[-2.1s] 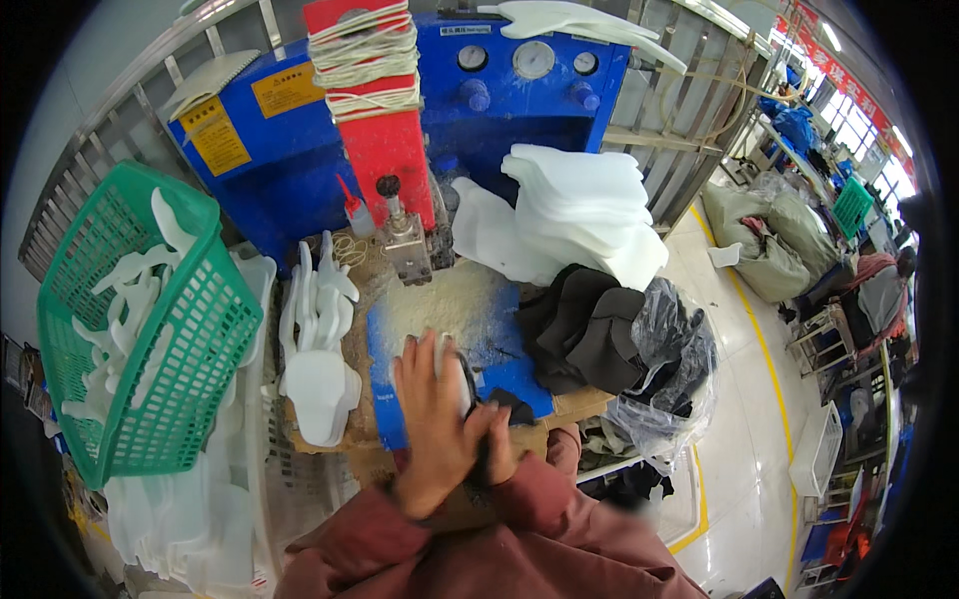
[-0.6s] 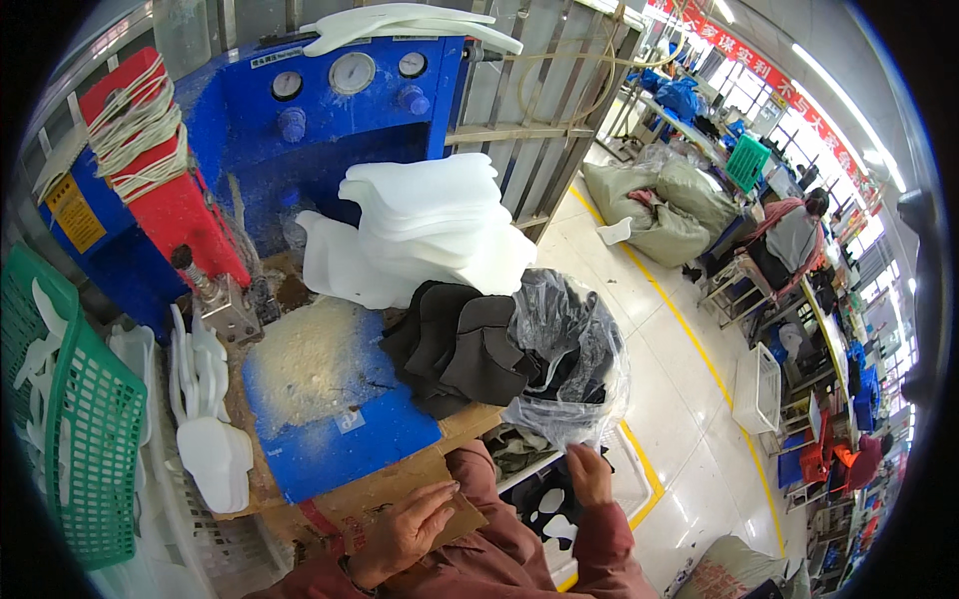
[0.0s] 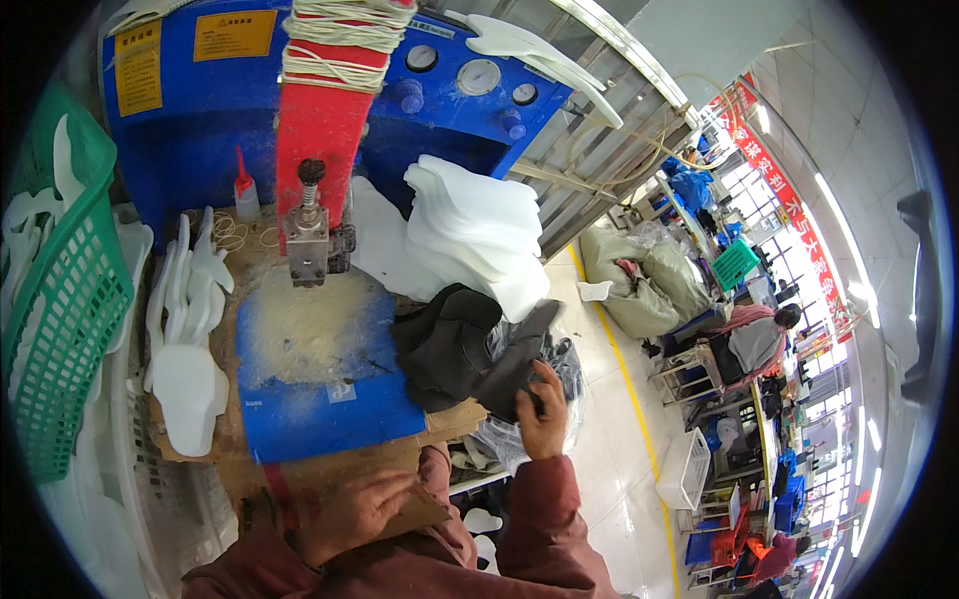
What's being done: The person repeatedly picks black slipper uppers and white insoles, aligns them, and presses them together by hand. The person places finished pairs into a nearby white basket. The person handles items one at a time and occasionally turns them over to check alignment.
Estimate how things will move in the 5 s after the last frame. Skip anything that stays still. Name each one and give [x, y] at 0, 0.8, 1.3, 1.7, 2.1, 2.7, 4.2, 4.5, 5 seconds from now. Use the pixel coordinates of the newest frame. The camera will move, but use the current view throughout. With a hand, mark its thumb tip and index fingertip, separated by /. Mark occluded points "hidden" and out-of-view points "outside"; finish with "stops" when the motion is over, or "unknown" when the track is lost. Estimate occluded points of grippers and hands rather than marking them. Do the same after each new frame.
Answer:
black fabric upper: [518, 364] [386, 415] [336, 445] [361, 404] [353, 419] [334, 351] [334, 319] [304, 319] [305, 357]
left hand: [409, 498]/[415, 477] [365, 461]/[357, 415] [304, 401]/[298, 387] [346, 453]/[350, 435] [347, 462]/[351, 448] [359, 430]/[359, 409] [349, 374]/[359, 354] [323, 390]/[334, 367] [335, 444]/[344, 421]
right hand: [520, 396]/[523, 387] [392, 448]/[378, 435] [469, 422]/[443, 414] [355, 437]/[339, 408] [409, 405]/[342, 399] [409, 341]/[334, 318] [396, 269]/[338, 244] [363, 274]/[302, 256] [358, 321]/[290, 316]

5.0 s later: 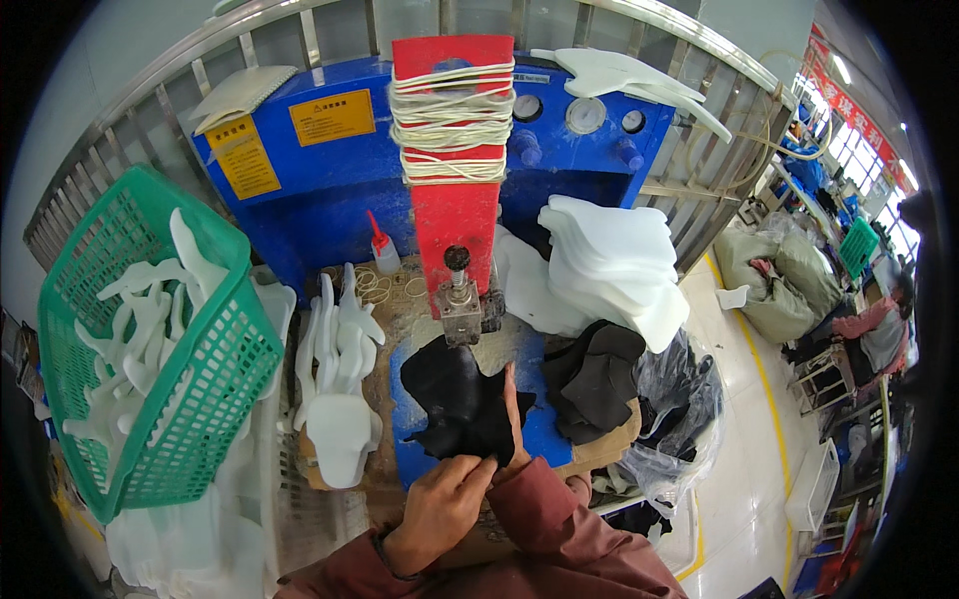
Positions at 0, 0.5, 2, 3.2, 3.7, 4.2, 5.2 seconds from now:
black fabric upper: [458, 401] [494, 405] [497, 378] [470, 389] [472, 388] [474, 406] [493, 450]
white foam insole: [339, 436] [339, 436] [339, 436] [339, 436] [341, 439] [418, 476] [462, 428]
left hand: [484, 479]/[494, 459] [502, 489]/[515, 471] [492, 454]/[506, 437] [333, 416]/[333, 395] [329, 413]/[328, 403] [345, 443]/[350, 435] [436, 398]/[434, 383]
right hand: [508, 365]/[442, 363] [550, 365]/[477, 357] [547, 342]/[479, 330] [521, 336]/[452, 330] [518, 340]/[447, 336] [518, 362]/[452, 357] [511, 404]/[456, 402]

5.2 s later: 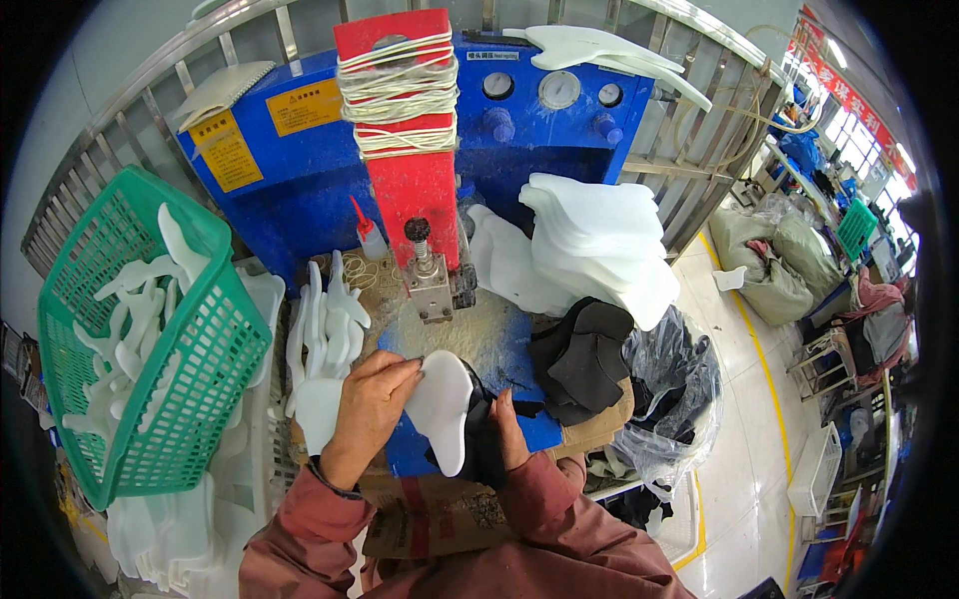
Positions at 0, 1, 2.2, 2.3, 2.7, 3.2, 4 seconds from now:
black fabric upper: [479, 431] [485, 426] [473, 428] [471, 433] [517, 437] [520, 439] [525, 430]
white foam insole: [442, 407] [434, 395] [433, 392] [434, 394] [480, 393] [478, 404] [487, 396]
left hand: [418, 379]/[417, 364] [463, 431]/[488, 420] [460, 415]/[463, 378] [462, 418]/[468, 382] [426, 408]/[417, 395] [445, 415]/[440, 426] [455, 410]/[456, 409]
right hand: [496, 384]/[442, 384] [493, 381]/[449, 379] [483, 391]/[445, 381] [480, 398]/[445, 387] [552, 381]/[483, 367] [555, 387]/[485, 375] [540, 388]/[501, 372]

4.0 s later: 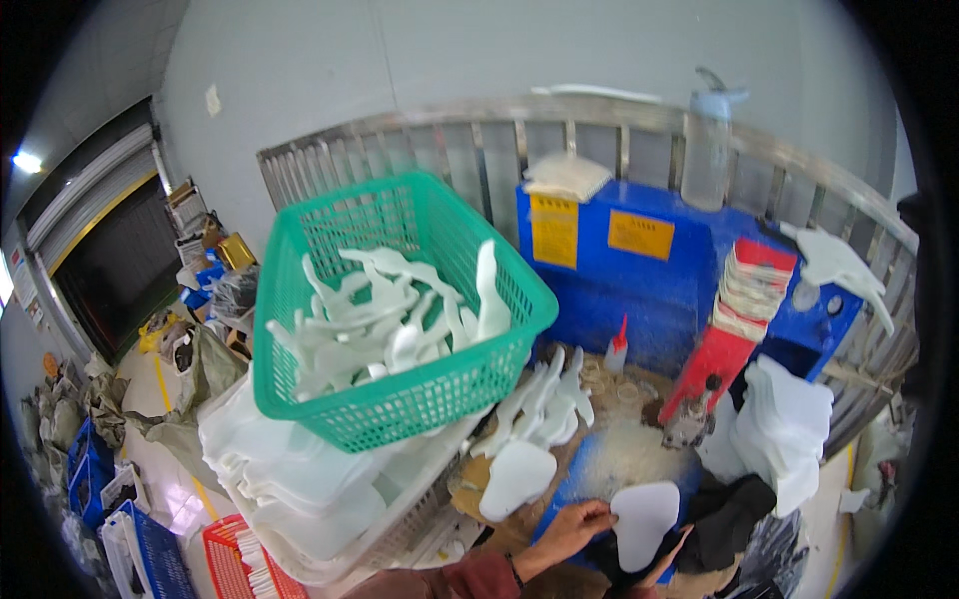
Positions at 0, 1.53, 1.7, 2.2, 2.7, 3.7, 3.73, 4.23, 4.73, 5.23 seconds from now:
black fabric upper: [731, 523] [731, 523] [731, 523] [718, 514] [738, 533] [660, 570] [672, 569] [638, 543] [655, 518] [659, 478]
left hand: [613, 519]/[611, 519] outside outside outside [639, 584]/[658, 558] [611, 531]/[607, 521] [612, 537]/[610, 527] [610, 568]/[611, 559] [613, 572]/[641, 556] [628, 544]/[649, 533]
right hand: [678, 532]/[656, 507] outside outside [674, 536]/[692, 521] [731, 554]/[730, 547] [679, 572]/[675, 560] [688, 578]/[686, 564] [652, 560]/[617, 529] [692, 526]/[652, 491] [703, 480]/[665, 443]

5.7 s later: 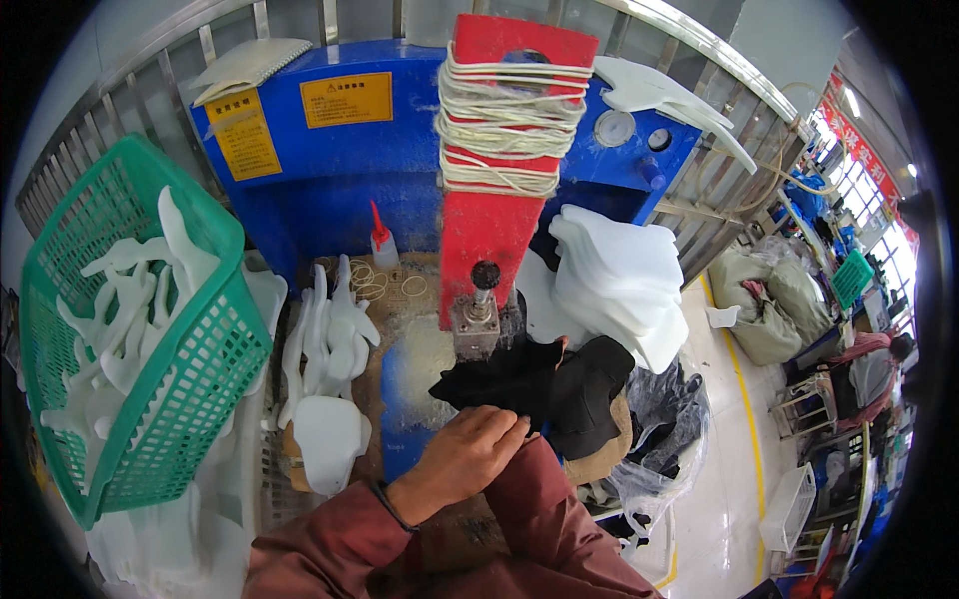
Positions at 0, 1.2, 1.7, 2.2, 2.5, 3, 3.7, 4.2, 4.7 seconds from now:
black fabric upper: [499, 380] [464, 420] [502, 414] [515, 390] [466, 405] [465, 406] [472, 384] [482, 384] [485, 405]
left hand: [512, 442]/[524, 421] [479, 505]/[497, 484] [503, 503]/[521, 480] [507, 472]/[527, 455] [475, 485]/[494, 465] [474, 484]/[493, 466] [463, 460]/[479, 436] [327, 419]/[325, 396] [327, 415]/[329, 396]
right hand: [546, 343]/[482, 315] [512, 381]/[442, 377] [552, 376]/[486, 365] [562, 356]/[503, 338] [522, 368]/[459, 361] [521, 365]/[454, 361] [540, 341]/[475, 333] [540, 333]/[468, 313] [543, 361]/[466, 342]

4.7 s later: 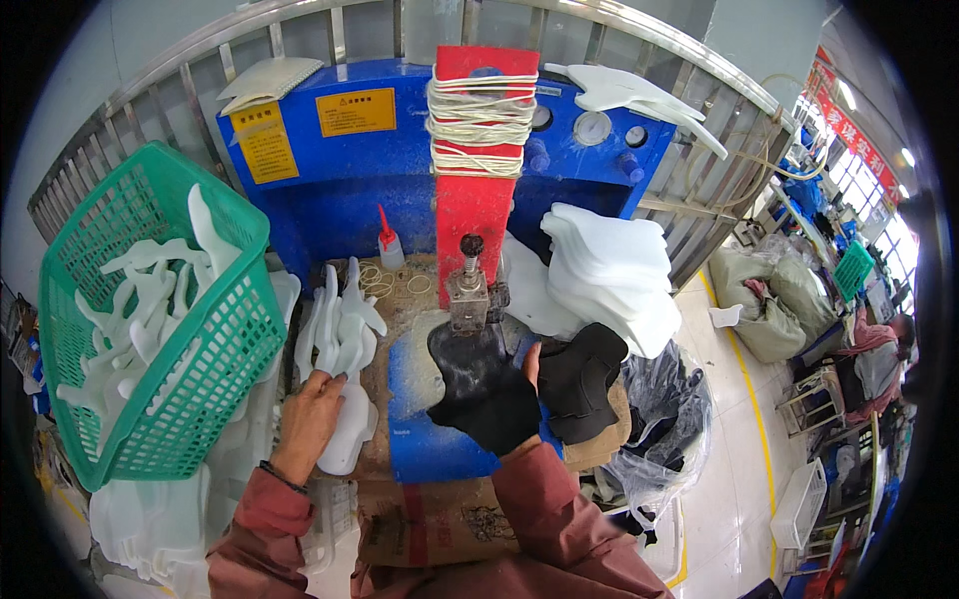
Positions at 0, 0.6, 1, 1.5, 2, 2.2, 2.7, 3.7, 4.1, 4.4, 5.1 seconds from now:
black fabric upper: [484, 388] [496, 445] [513, 461] [507, 463] [501, 454] [509, 450] [508, 456] [542, 465] [539, 468] [525, 470] [503, 459]
white foam insole: [345, 424] [471, 490] [502, 450] [493, 453] [488, 432] [505, 432] [492, 432] [513, 434] [508, 434] [505, 433] [524, 438]
left hand: [336, 403]/[339, 385] [423, 439]/[426, 425] [457, 419]/[459, 406] [457, 413]/[456, 402] [480, 450]/[506, 442] [478, 459]/[505, 448] [482, 448]/[496, 416] [470, 440]/[463, 441] [470, 433]/[461, 437] [458, 428]/[451, 429] [431, 411]/[434, 415]
right hand: [538, 345]/[465, 328] [542, 425]/[470, 415] [537, 439]/[476, 419] [524, 442]/[470, 423] [514, 426]/[475, 412] [527, 421]/[482, 408] [516, 429]/[474, 414] [575, 423]/[508, 406] [569, 424]/[508, 411] [555, 434]/[508, 421] [533, 424]/[487, 414]

